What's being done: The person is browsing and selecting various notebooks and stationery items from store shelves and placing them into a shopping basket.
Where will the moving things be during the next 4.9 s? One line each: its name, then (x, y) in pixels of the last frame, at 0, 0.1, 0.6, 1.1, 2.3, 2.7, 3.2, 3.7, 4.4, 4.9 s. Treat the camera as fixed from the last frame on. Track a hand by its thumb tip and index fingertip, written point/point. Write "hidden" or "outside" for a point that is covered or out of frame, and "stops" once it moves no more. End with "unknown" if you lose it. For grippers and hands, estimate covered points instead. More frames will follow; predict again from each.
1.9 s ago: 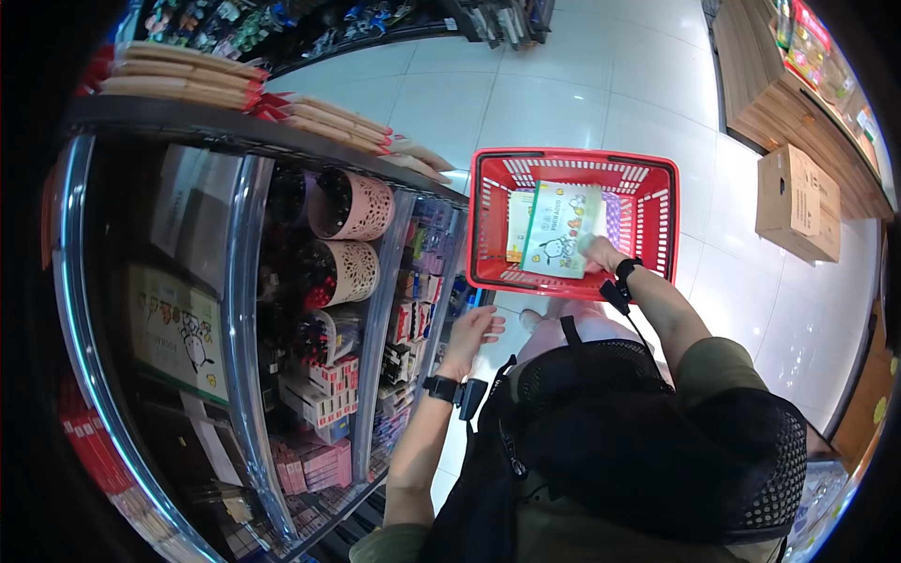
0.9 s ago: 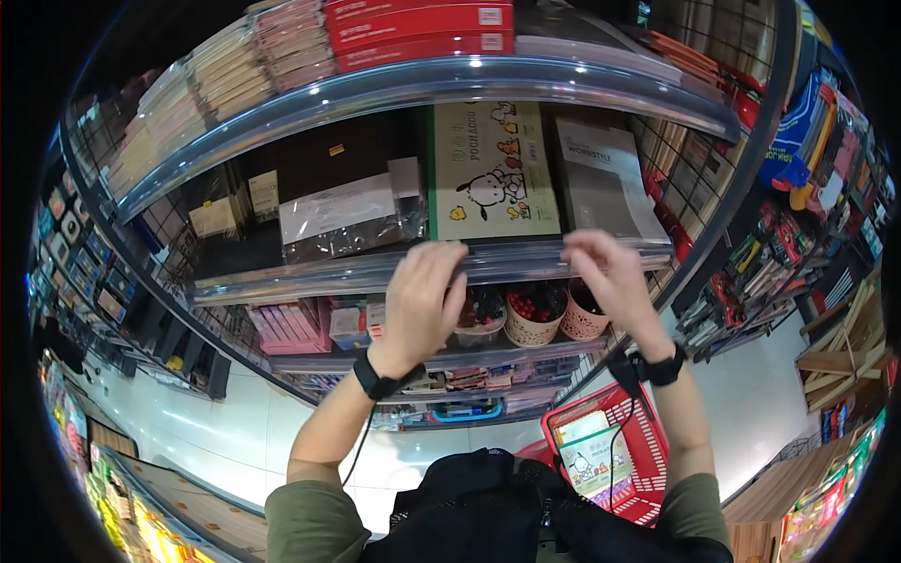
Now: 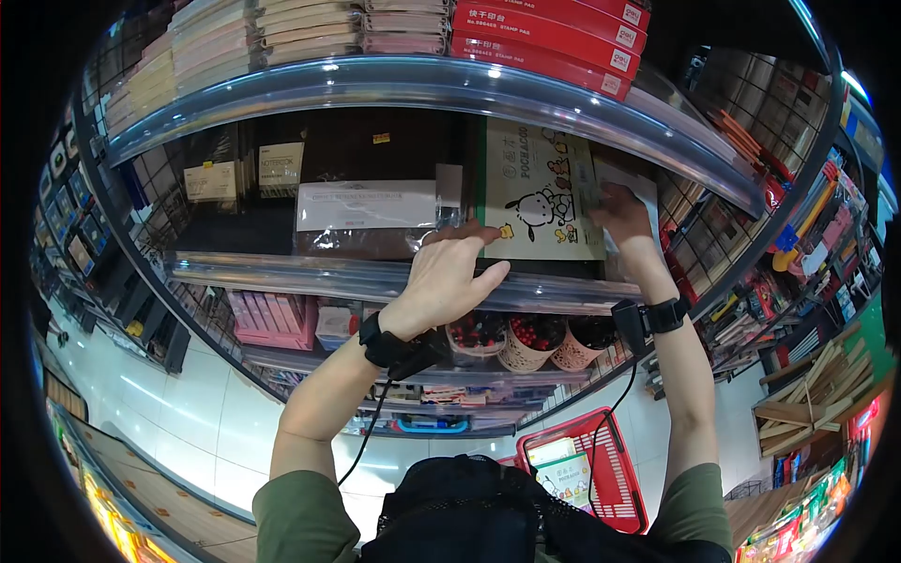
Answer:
green Pochacco sketchbooks: (541, 190) (543, 191) (575, 237) (628, 358) (667, 467) (586, 503) (569, 485) stops
left hand: (502, 264)/(492, 233) (501, 266)/(492, 233) (512, 265)/(538, 256) (564, 384)/(575, 382) (649, 458)/(646, 458) (570, 487)/(567, 486) (525, 444)/(526, 441) (519, 275)/(533, 257) (492, 230)/(486, 194) (506, 242)/(495, 224)
right hand: (590, 208)/(596, 187) (598, 201)/(603, 186) (623, 273)/(612, 258) (663, 401)/(655, 375) (679, 497)/(673, 478) (593, 519)/(585, 510) (568, 505)/(565, 507) (644, 308)/(643, 299) (605, 226)/(603, 217) (578, 201)/(577, 205)

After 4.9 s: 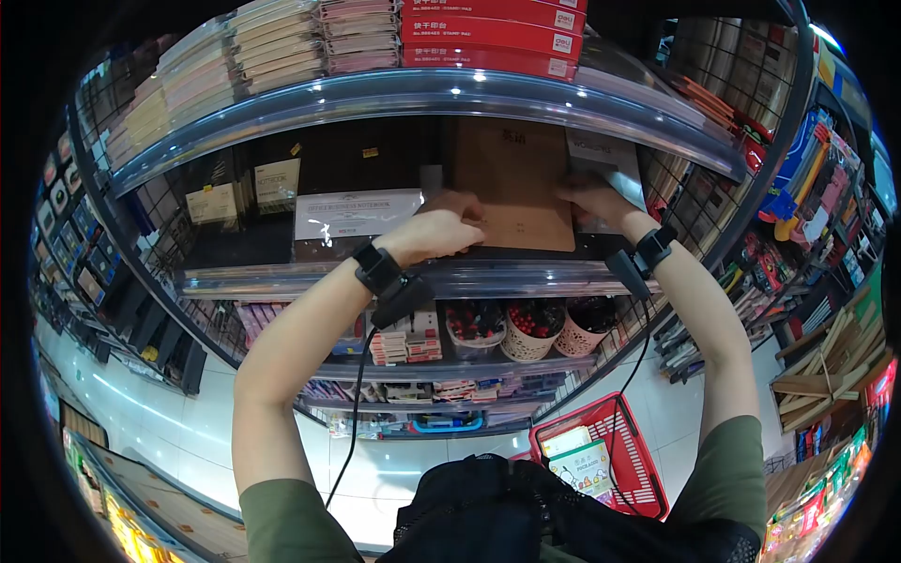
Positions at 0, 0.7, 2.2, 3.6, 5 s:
kraft English notebooks: (514, 186) (521, 187) (551, 339) (568, 475) (583, 469)
kraft Chinese-language notebooks: hidden hidden (512, 156) (512, 156) (506, 179)
left hand: (485, 231)/(476, 216) (476, 191)/(469, 176) (549, 399)/(547, 366) (573, 458)/(576, 457) (462, 231)/(454, 219)
right hand: (558, 185)/(559, 189) (555, 178)/(555, 169) (642, 384)/(636, 350) (613, 492)/(614, 488) (538, 184)/(543, 164)

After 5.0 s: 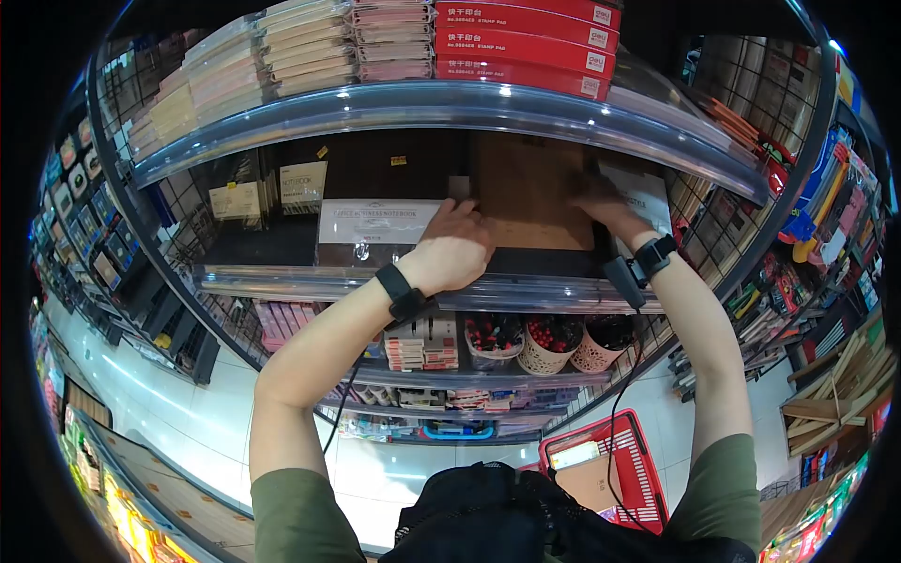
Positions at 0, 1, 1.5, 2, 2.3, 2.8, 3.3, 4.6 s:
kraft Chinese-language notebooks: (532, 193) (555, 191) (608, 288) (664, 431) (606, 494) (598, 490) (589, 486) (589, 486)
left hand: (488, 244)/(481, 231) (500, 246)/(497, 210) (570, 322)/(576, 311) (650, 434)/(651, 433) (601, 471)/(597, 480) (578, 478)/(577, 477) (550, 445)/(552, 441) (491, 241)/(494, 221)
right hand: (564, 199)/(569, 179) (597, 176)/(604, 161) (674, 328)/(666, 297) (691, 467)/(693, 446) (628, 514)/(626, 504) (602, 513)/(602, 509) (598, 490)/(594, 487) (579, 177)/(582, 166)

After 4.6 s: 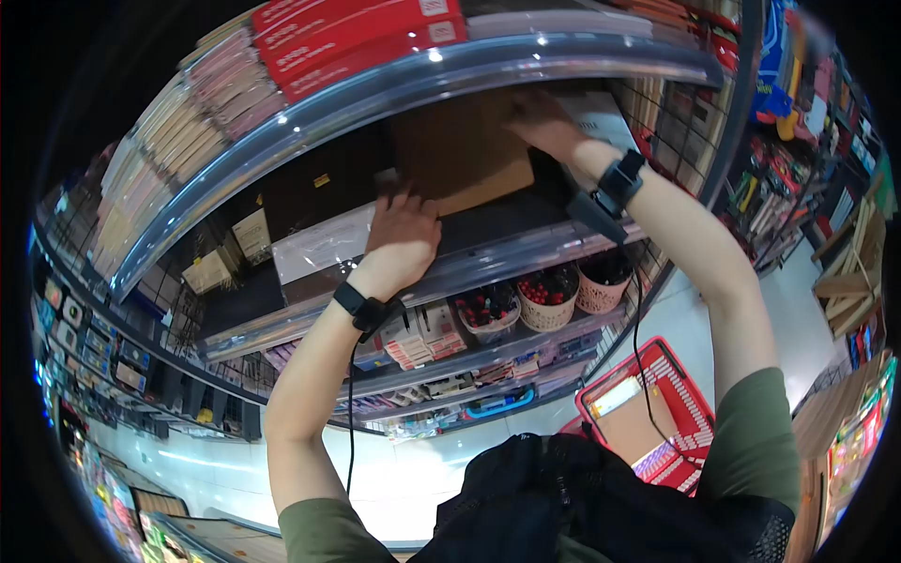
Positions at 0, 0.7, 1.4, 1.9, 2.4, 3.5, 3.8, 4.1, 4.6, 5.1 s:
kraft Chinese-language notebooks: (462, 152) (459, 149) (498, 146) (499, 151) (518, 190) (657, 411) (632, 441) (619, 434) (638, 432) (638, 432)
left hand: (435, 222)/(433, 200) (435, 221)/(435, 204) (420, 203)/(416, 189) (431, 169)/(444, 173) (477, 239)/(470, 207) (675, 422)/(681, 406) (633, 437)/(636, 430) (601, 423)/(603, 418) (530, 322)/(541, 295) (468, 273)/(455, 234)
right hand: (507, 122)/(508, 108) (501, 122)/(506, 99) (533, 107)/(528, 101) (532, 121)/(531, 109) (589, 159)/(579, 142) (725, 434)/(721, 420) (679, 453)/(676, 447) (654, 451)/(650, 455) (657, 291)/(654, 272) (514, 157)/(524, 144)

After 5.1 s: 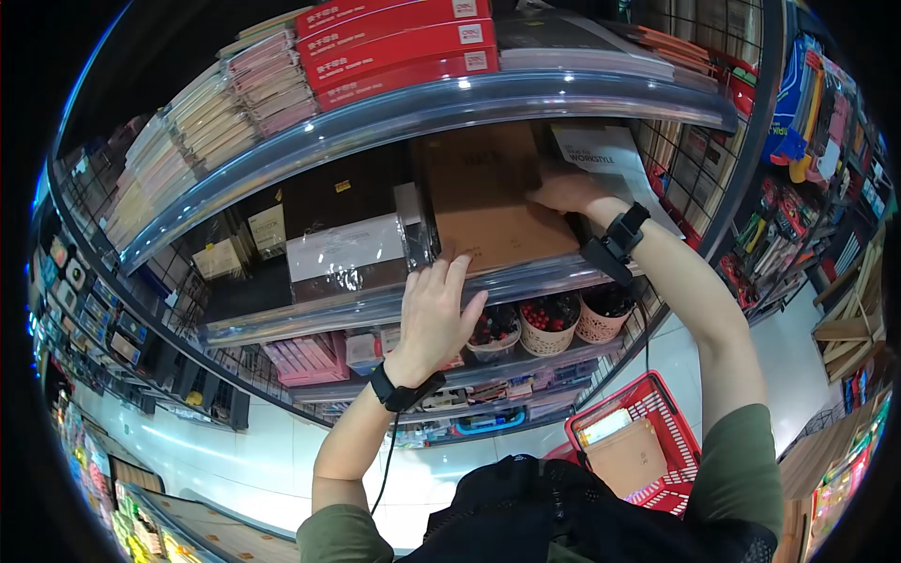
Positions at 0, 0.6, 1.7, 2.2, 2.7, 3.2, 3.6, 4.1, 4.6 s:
kraft diary notebook: (493, 197) (518, 219) (646, 452) (621, 460) stops
brown plastic-wrapped business notebook: (345, 229) (345, 229) (345, 229) (345, 229) (345, 229) (364, 229) (366, 222) (390, 240) (566, 380)
left hand: (476, 292)/(468, 253) (480, 244)/(479, 226) (629, 448)/(628, 447) (527, 459)/(529, 457) (465, 421)/(469, 410) (308, 287)/(307, 263) (306, 258)/(308, 249) (327, 280)/(348, 263) (521, 433)/(533, 418)
right hand: (530, 184)/(542, 172) (570, 182)/(559, 183) (647, 491)/(645, 489) (626, 479)/(623, 480) (635, 430)/(635, 427) (450, 271)/(447, 241) (414, 256)/(417, 229) (461, 246)/(472, 221) (610, 436)/(601, 427)

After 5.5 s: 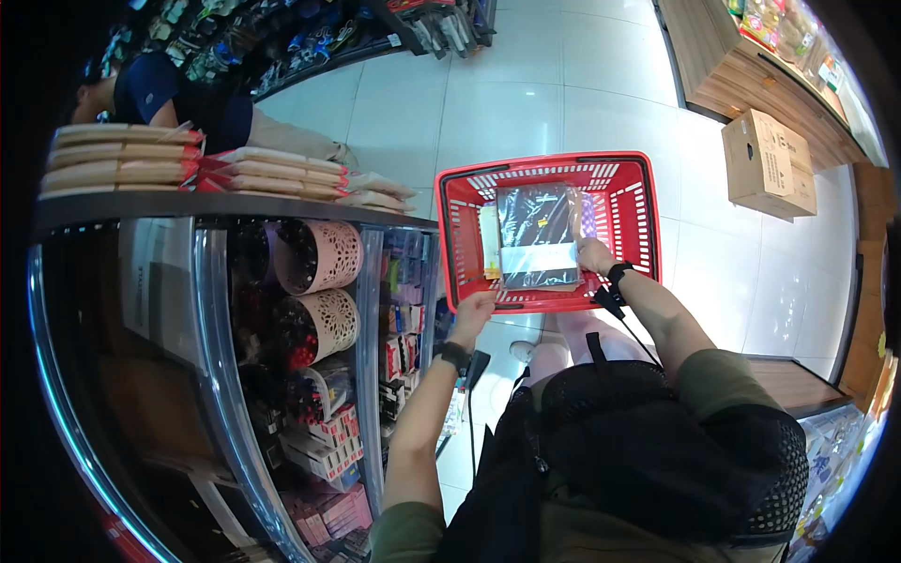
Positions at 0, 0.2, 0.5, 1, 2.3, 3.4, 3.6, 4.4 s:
black plastic-wrapped notebook: (211, 507) (211, 507) (211, 507) (211, 507) (375, 399) (523, 247) (500, 312) (500, 312)
left hand: (490, 299)/(493, 290) (467, 334)/(471, 326) (389, 432)/(389, 421) (262, 549)/(248, 547) (400, 462)/(396, 436) (423, 389)/(426, 378) (361, 469)/(359, 458) (252, 547)/(241, 536)
right hand: (574, 253)/(575, 246) (580, 262)/(585, 260) (505, 278)/(503, 271) (227, 507)/(214, 493) (463, 399)/(451, 382) (544, 260)/(544, 256) (397, 347)/(393, 342) (218, 504)/(201, 485)

